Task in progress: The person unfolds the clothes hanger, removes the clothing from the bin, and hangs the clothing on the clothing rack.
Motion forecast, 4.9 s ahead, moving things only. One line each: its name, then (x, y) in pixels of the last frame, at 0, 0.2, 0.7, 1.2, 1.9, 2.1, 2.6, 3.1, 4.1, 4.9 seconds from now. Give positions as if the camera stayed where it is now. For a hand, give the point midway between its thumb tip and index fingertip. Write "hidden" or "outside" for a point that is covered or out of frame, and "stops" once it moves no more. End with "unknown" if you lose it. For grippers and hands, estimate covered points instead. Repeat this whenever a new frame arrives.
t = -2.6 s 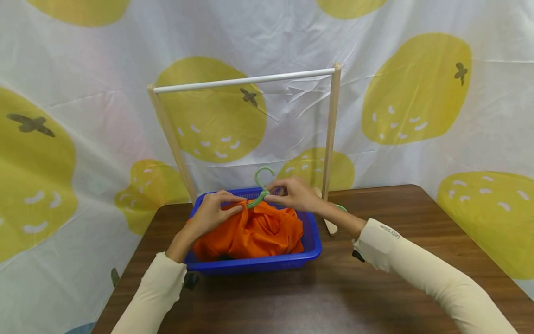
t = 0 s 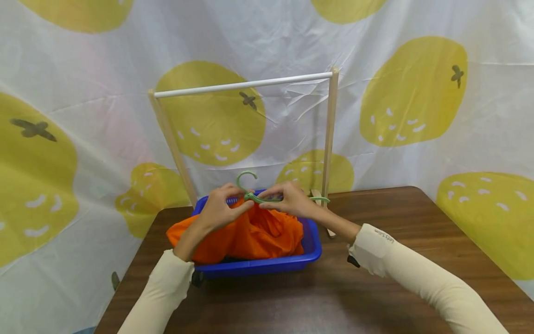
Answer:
green plastic clothes hanger: (249, 197) (250, 194) (251, 191) (248, 194) (240, 197) (239, 195) (238, 197) (239, 198) (235, 196) (235, 195)
left hand: (256, 199) (255, 196) (250, 196) (253, 198) (244, 199) (244, 199) (243, 200) (244, 201) (241, 198) (240, 198)
right hand: (263, 201) (263, 199) (263, 198) (265, 202) (291, 202) (298, 201) (301, 200) (301, 201) (289, 215) (280, 229)

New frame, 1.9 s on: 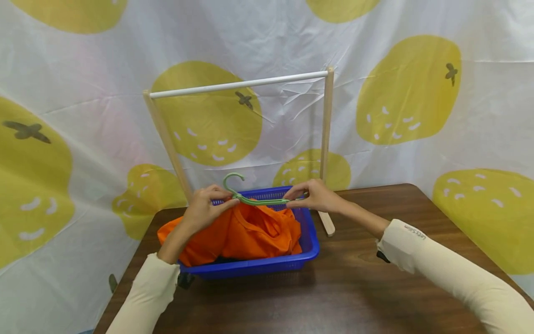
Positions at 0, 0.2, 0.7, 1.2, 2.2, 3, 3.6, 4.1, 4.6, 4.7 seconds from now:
green plastic clothes hanger: (237, 197) (236, 195) (235, 197) (236, 198) (232, 196) (232, 195) (229, 194) (227, 192) (223, 189) (222, 190)
left hand: (241, 199) (241, 199) (240, 200) (241, 201) (238, 198) (238, 198) (235, 197) (233, 195) (229, 193) (228, 194)
right hand: (288, 201) (295, 200) (298, 199) (298, 200) (286, 214) (278, 228) (285, 221) (294, 212) (308, 206) (311, 204)

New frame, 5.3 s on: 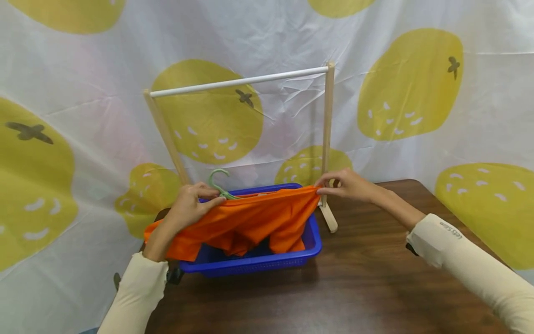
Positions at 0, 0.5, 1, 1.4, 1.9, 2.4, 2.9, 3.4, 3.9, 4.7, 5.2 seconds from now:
green plastic clothes hanger: (224, 193) (227, 189) (234, 187) (230, 190) (230, 188) (235, 185) (237, 183) (241, 184) (242, 183) (253, 182) (260, 174)
orange T-shirt: (240, 223) (236, 222) (236, 222) (236, 223) (237, 221) (241, 219) (243, 219) (243, 218) (244, 218) (248, 217) (250, 213)
left hand: (231, 196) (233, 191) (238, 190) (235, 192) (237, 190) (241, 186) (243, 186) (246, 185) (246, 185) (245, 183) (209, 207)
right hand: (317, 190) (304, 183) (289, 187) (284, 184) (292, 181) (274, 182) (272, 188) (265, 186) (275, 189) (268, 189) (276, 182)

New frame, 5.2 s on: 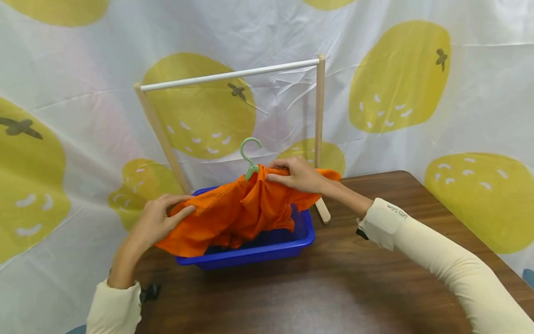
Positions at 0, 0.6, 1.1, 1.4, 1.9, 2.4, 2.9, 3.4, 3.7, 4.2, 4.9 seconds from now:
green plastic clothes hanger: (254, 168) (252, 161) (239, 133) (229, 107) (240, 102) stops
orange T-shirt: (244, 207) (244, 203) (239, 188) (237, 172) stops
left hand: (203, 201) (210, 193) (200, 172) (191, 148) (202, 135) (199, 145) (186, 172) (192, 205) (198, 215) (199, 221) (200, 220)
right hand: (269, 176) (266, 167) (276, 148) (288, 158) (296, 167) (292, 175) (285, 188) (272, 210) (265, 218) (252, 220) (248, 226)

